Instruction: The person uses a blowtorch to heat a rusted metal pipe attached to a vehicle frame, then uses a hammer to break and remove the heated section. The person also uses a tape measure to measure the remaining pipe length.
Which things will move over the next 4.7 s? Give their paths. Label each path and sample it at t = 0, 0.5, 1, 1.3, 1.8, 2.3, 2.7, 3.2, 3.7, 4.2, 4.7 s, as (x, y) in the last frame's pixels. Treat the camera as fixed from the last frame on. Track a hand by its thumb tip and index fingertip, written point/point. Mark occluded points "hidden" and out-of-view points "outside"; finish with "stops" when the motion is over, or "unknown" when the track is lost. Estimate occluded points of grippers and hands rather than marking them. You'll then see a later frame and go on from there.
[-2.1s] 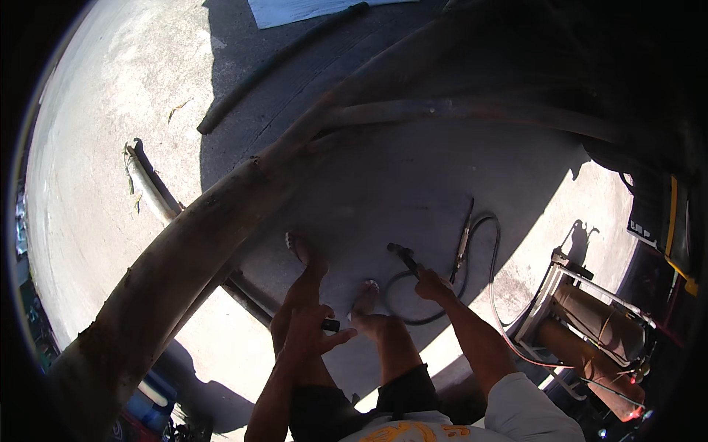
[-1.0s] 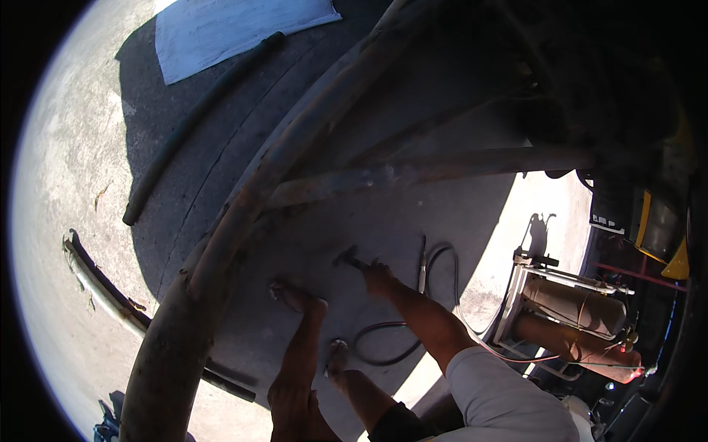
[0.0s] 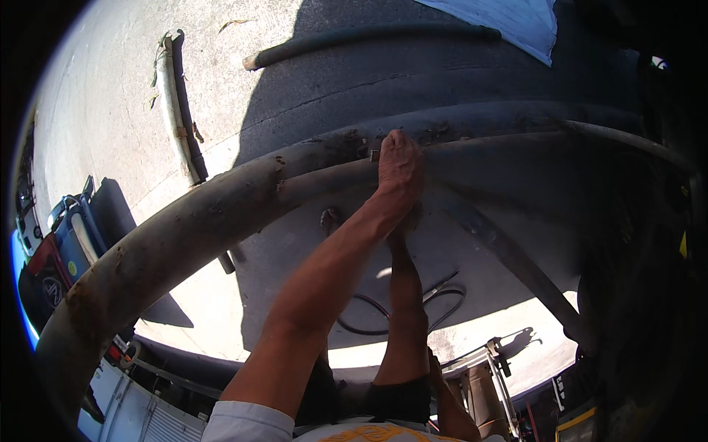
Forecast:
black-handled hammer: hidden hidden hidden hidden (454, 332) (389, 330) (369, 383) (284, 260) (344, 374) (295, 282) (348, 359)
small patterned lighter: (375, 156) (369, 151) (369, 152) (368, 150) (332, 247) (242, 314) hidden hidden hidden hidden hidden
left hand: (411, 183)/(404, 145) (410, 184)/(404, 159) (409, 178)/(403, 166) (408, 179)/(402, 163) (381, 261)/(377, 229) (282, 325)/(281, 304) (250, 317)/(248, 309) (234, 297)/(250, 285) (233, 295)/(251, 279) (233, 293)/(249, 281) (239, 294)/(248, 280)
right hand: (416, 361)/(424, 340) (436, 351)/(443, 330) (444, 352)/(451, 331) (445, 347)/(453, 327) (444, 344)/(444, 347) (389, 339)/(381, 336) (372, 383)/(368, 383) (290, 263)/(277, 258) (357, 357)/(352, 352) (298, 285)/(285, 290) (346, 363)/(341, 365)

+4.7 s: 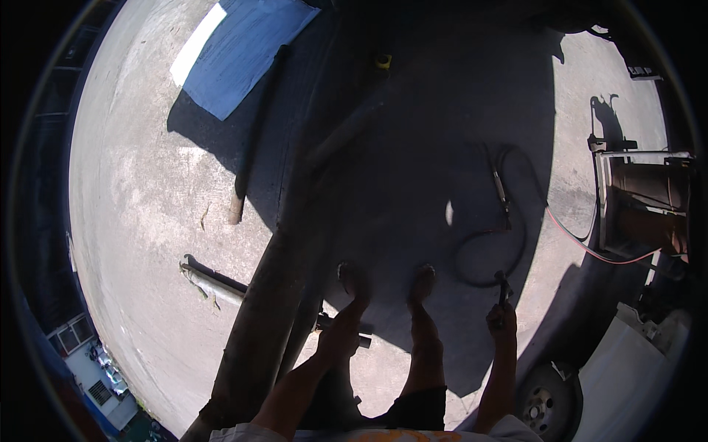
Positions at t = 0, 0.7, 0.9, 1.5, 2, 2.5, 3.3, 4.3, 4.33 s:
black-handled hammer: (503, 294) (374, 272) (458, 288) (486, 349) (470, 246) (423, 148) stops
left hand: (357, 332)/(356, 318) (353, 334)/(354, 313) (356, 333)/(355, 312) (369, 331)/(368, 314) (400, 294)/(393, 288) (394, 242)/(388, 242) (375, 215)/(371, 220) (377, 182)/(371, 194) (374, 175)/(368, 186)
right hand: (506, 299)/(503, 305) (378, 280)/(376, 289) (456, 293)/(452, 302) (484, 350)/(483, 360) (473, 248)/(471, 258) (457, 174)/(464, 171) (384, 57)/(388, 49) (392, 63)/(396, 48) (390, 60)/(396, 44)

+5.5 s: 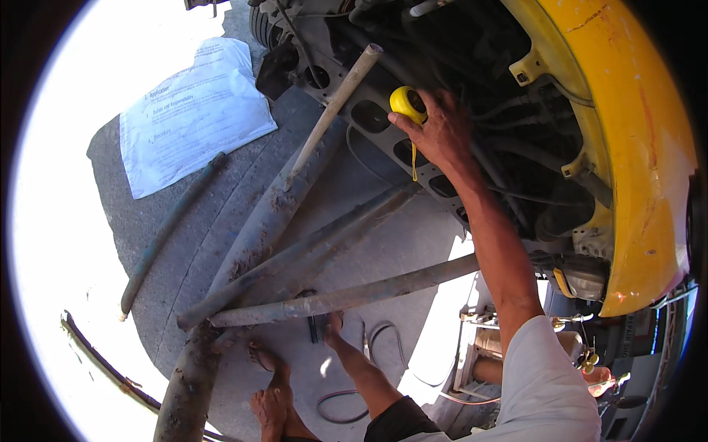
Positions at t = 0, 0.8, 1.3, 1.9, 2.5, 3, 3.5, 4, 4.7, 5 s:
yellow tape measure: (407, 105) (438, 109) (448, 100) (451, 101) (451, 101) (451, 101) hidden hidden hidden hidden
left hand: (275, 390)/(273, 396) (279, 389)/(276, 394) (279, 386)/(276, 390) (282, 394)/(277, 396) (255, 401)/(251, 404) (245, 419)/(242, 422) (281, 419)/(276, 421) (279, 429)/(276, 434) (276, 432)/(269, 435) (292, 426)/(280, 421)
right hand: (393, 121)/(423, 90) (433, 122)/(453, 102) (442, 111)/(459, 91) (466, 193)/(385, 166) (465, 240)/(417, 219) (413, 300)/(415, 290) (325, 283)/(328, 259) (291, 288)/(291, 257) (367, 385)/(368, 368) (417, 362)/(394, 360)

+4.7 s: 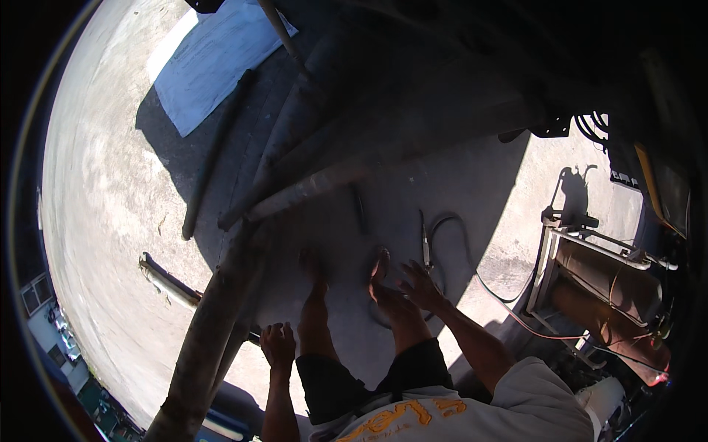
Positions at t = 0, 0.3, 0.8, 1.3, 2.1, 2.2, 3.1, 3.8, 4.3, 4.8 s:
small patterned lighter: hidden hidden hidden hidden (332, 263) (333, 264) (376, 274) hidden hidden (375, 293)
left hand: (287, 325)/(281, 328) (302, 319)/(293, 313) (292, 323)/(284, 315) (358, 287)/(351, 280) (360, 284)/(365, 268) (362, 286)/(366, 269) (388, 305)/(397, 307) (391, 285)/(395, 278) (381, 287)/(384, 281) (383, 298)/(371, 288)
right hand: (396, 283)/(403, 262) (458, 260)/(435, 256) (443, 294)/(410, 261) (387, 266)/(390, 260) (390, 222)/(394, 227) (385, 221)/(391, 226) (404, 206)/(407, 209) (396, 204)/(402, 204) (380, 220)/(387, 217) (364, 207)/(372, 202)

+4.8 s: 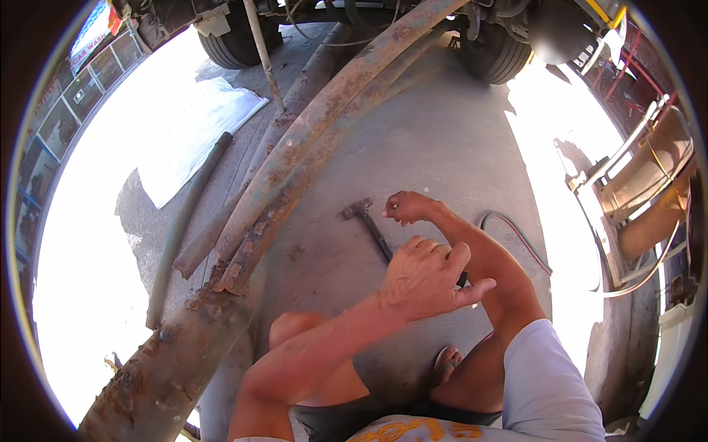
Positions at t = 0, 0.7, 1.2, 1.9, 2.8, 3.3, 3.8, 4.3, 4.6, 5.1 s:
small patterned lighter: (461, 278) (400, 192) (269, 49) hidden hidden hidden hidden hidden hidden hidden
left hand: (479, 281)/(448, 269) (429, 246)/(429, 237) (323, 34)/(287, 56) (195, 125)/(187, 129) (289, 161)/(287, 162) (293, 161)/(293, 158) (293, 154)/(292, 150) (283, 166)/(280, 161) (271, 175)/(267, 170) (266, 180)/(259, 177)
right hand: (381, 215)/(389, 214) (397, 204)/(399, 210) (371, 213)/(372, 218) (443, 204)/(444, 208) (480, 203)/(484, 204) (496, 219)/(504, 221) (376, 172)/(383, 177) (340, 165)/(345, 172) (341, 160)/(339, 157) (339, 132)/(329, 135)

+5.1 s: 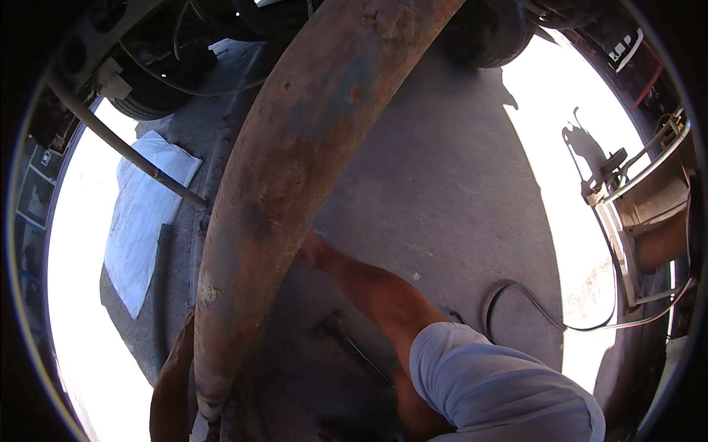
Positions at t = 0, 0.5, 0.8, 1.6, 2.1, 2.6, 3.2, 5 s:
rusty pipe with a jagged cut end: hidden (192, 371) (219, 308) (190, 381) (190, 389) (189, 391) hidden (333, 130)
left hand: (215, 321)/(208, 306) (229, 318)/(220, 302) (220, 270)/(210, 259) outside outside outside outside outside
right hand: (284, 220)/(272, 226) (289, 210)/(280, 212) (313, 191)/(306, 193) (272, 219)/(265, 215) (264, 216)/(258, 214) (255, 223)/(260, 225) (301, 207)/(298, 195) (364, 240)/(373, 238)

